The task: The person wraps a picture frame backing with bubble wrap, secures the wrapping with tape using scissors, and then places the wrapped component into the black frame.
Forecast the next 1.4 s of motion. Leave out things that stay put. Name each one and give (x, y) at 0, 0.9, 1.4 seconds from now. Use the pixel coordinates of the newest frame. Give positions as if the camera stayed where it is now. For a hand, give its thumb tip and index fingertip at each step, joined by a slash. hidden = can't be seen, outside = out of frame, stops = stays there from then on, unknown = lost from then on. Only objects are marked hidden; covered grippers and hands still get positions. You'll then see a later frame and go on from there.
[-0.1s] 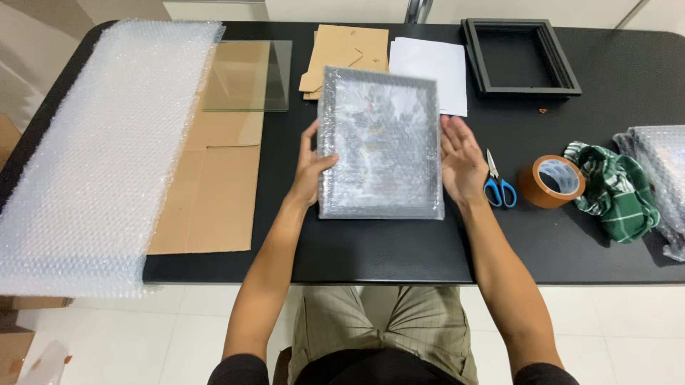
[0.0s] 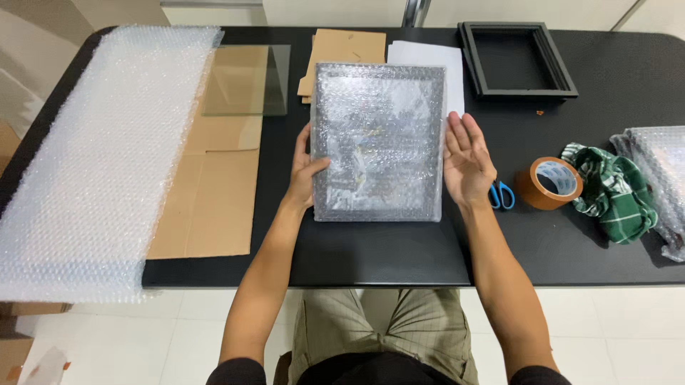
bubble-wrapped picture frame: (378, 143) (392, 153) (392, 127)
left hand: (329, 158)/(311, 123) (346, 171)/(341, 151) (343, 150)/(344, 137)
right hand: (476, 142)/(468, 115) (450, 150)/(455, 124) (529, 174)/(474, 145)

